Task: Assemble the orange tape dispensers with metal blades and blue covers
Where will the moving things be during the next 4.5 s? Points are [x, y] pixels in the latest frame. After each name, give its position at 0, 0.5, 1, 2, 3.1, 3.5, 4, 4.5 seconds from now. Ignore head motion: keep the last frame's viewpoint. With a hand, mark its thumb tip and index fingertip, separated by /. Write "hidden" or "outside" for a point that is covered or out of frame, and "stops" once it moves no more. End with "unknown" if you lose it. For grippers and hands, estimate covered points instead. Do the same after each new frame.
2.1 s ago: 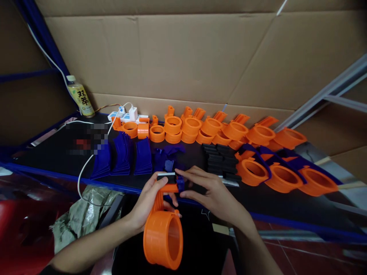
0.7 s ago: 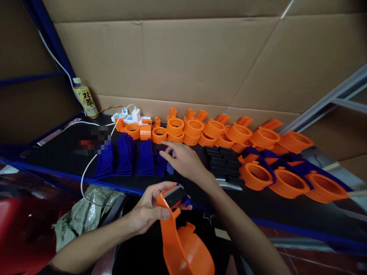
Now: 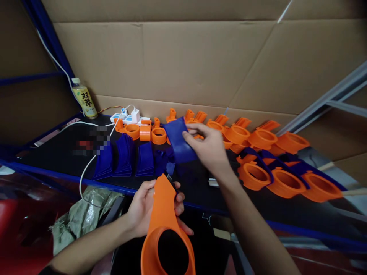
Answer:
orange tape dispenser: [166, 231] [174, 228] [183, 217] [176, 221] [224, 207] [302, 169] stops
orange tape dispenser: [291, 141] [291, 141] [291, 141] [291, 141] [291, 141] [291, 141] [291, 141] [254, 166]
blue curved cover: [180, 141] [179, 193] [188, 194] [193, 227] [210, 189] [284, 151] stops
small blue side cap: [173, 196] [167, 191] [161, 188] hidden [186, 197] hidden hidden hidden
left hand: [155, 176]/[178, 184] [158, 177]/[172, 179] [161, 178]/[167, 168] [183, 268]/[168, 194] [174, 203]/[171, 178] [179, 197]/[189, 194] [186, 203]/[193, 204] [189, 209]/[196, 210]
right hand: [183, 132]/[181, 127] [185, 211]/[183, 198] [192, 206]/[183, 188] [186, 211]/[189, 201] [227, 212]/[220, 183] [298, 169]/[296, 149] [306, 141]/[309, 132] unknown

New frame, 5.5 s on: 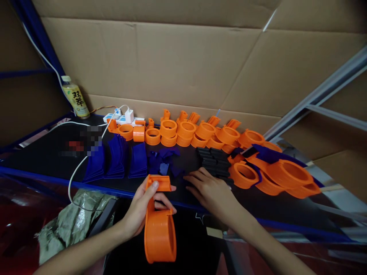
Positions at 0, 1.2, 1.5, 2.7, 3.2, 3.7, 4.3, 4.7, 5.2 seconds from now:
orange tape dispenser: [159, 225] [172, 231] [171, 235] [163, 234] [164, 234] [169, 227] [160, 228] [155, 230] [158, 221]
serrated metal blade: hidden [213, 184] [180, 187] [166, 182] [167, 182] [163, 177] [159, 178] [157, 178] [148, 172]
black roller: hidden hidden hidden hidden [211, 161] [170, 183] [157, 183] [158, 184] [150, 178]
left hand: [159, 178]/[166, 182] [173, 194]/[174, 186] [178, 202]/[179, 190] [168, 188]/[173, 185] [169, 187]/[174, 187] [168, 186]/[170, 183] [162, 184]/[164, 185] [158, 181]/[160, 185] [151, 175]/[157, 171]
right hand: [191, 183]/[185, 178] [211, 182]/[210, 184] [188, 189]/[184, 188] [170, 174]/[164, 163] [211, 159]/[206, 157] [178, 185]/[174, 183] [174, 197]/[159, 193] [163, 164]/[152, 164] [170, 167]/[166, 167]

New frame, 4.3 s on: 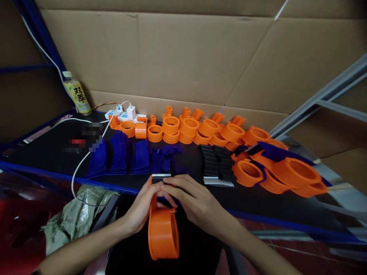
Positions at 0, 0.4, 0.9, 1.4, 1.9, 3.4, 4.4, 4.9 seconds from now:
orange tape dispenser: [162, 225] [158, 227] [160, 218] [158, 232] [156, 230] [160, 235] [164, 235] [152, 239]
serrated metal blade: [161, 175] [159, 175] [150, 169] [158, 176] [155, 171] [158, 178] [156, 182] [147, 186]
black roller: [159, 180] [160, 181] [153, 175] [160, 183] [157, 177] [158, 185] [158, 188] [149, 193]
small blue side cap: hidden hidden [169, 166] [176, 182] [173, 183] [171, 191] [170, 192] [162, 199]
left hand: [164, 181]/[167, 182] [161, 178]/[162, 182] [154, 172]/[159, 168] [157, 177]/[164, 171] [154, 174]/[161, 171] [165, 189]/[162, 179] [150, 202]/[164, 172] [139, 202]/[165, 183]
right hand: [177, 194]/[162, 190] [165, 161]/[154, 161] [173, 164]/[169, 164] [178, 190]/[169, 176] [171, 191]/[169, 172] [174, 196]/[169, 186] [188, 181]/[177, 174] [153, 146]/[154, 143]

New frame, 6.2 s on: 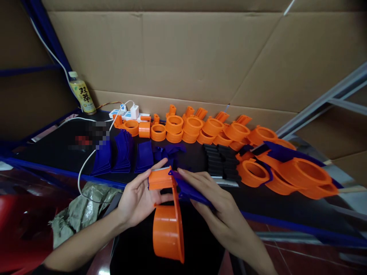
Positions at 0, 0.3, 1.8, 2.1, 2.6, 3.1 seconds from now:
orange tape dispenser: [167, 218] [175, 211] [183, 208] stops
serrated metal blade: [162, 169] hidden [150, 181] stops
small blue side cap: hidden [152, 186] [160, 193] [159, 190] [160, 190] [159, 193]
left hand: [152, 168]/[166, 158] [155, 175]/[163, 161] [168, 198]/[161, 169] [168, 194]/[161, 169] [170, 194]/[162, 170] [172, 198]/[164, 172]
right hand: [191, 196]/[177, 172] [185, 199]/[178, 171] [185, 190]/[179, 169] [179, 195]/[172, 174] [181, 194]/[172, 175] [180, 197]/[173, 177]

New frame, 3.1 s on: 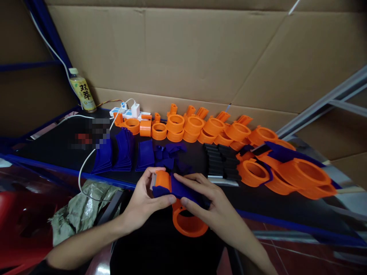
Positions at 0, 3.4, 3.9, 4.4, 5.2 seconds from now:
orange tape dispenser: [182, 207] [340, 184] stops
orange tape dispenser: [284, 144] [284, 144] [292, 142] [316, 117] [169, 207]
blue curved cover: [186, 189] [326, 166] stops
left hand: [173, 196]/[165, 171] [197, 205]/[205, 211] [197, 204]/[204, 212] [197, 205]/[205, 212] [174, 175]/[181, 175]
right hand: [182, 196]/[174, 176] [296, 130]/[297, 130] [285, 131]/[288, 128] [327, 115]/[338, 117] [208, 182]/[203, 183]

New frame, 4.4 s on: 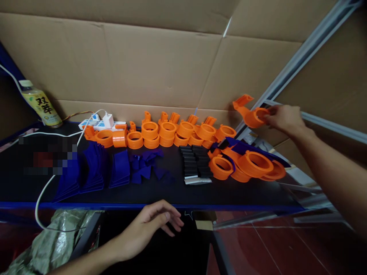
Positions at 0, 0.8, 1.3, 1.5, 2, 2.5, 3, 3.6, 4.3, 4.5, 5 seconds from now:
orange tape dispenser: [252, 115] [145, 220] [149, 220] [147, 224] [152, 223] [154, 222] [153, 222] [153, 218] [153, 219] [149, 221] [145, 223]
serrated metal blade: hidden hidden [188, 178] [188, 179] [164, 181] [162, 177] [160, 177] [156, 172] [147, 172] [142, 173] [142, 172]
black roller: hidden hidden hidden hidden hidden hidden [196, 157] [175, 171] [147, 179] stops
left hand: [171, 211]/[180, 216] [147, 185]/[155, 182] [148, 181]/[156, 180] [152, 182]/[157, 182] [161, 186]/[162, 182] [158, 186]/[162, 182] [156, 181]/[158, 175] [152, 178]/[156, 174] [148, 181]/[149, 176] [146, 179]/[144, 175] [144, 177]/[145, 177]
right hand: [263, 112]/[270, 113] [182, 185]/[179, 186] [193, 180]/[190, 183] [193, 180]/[191, 183] [172, 182]/[171, 181] [168, 178]/[167, 179] [192, 160]/[186, 153] [174, 171]/[172, 165] [160, 183]/[150, 171] [155, 190]/[149, 166] [149, 154]/[140, 154]

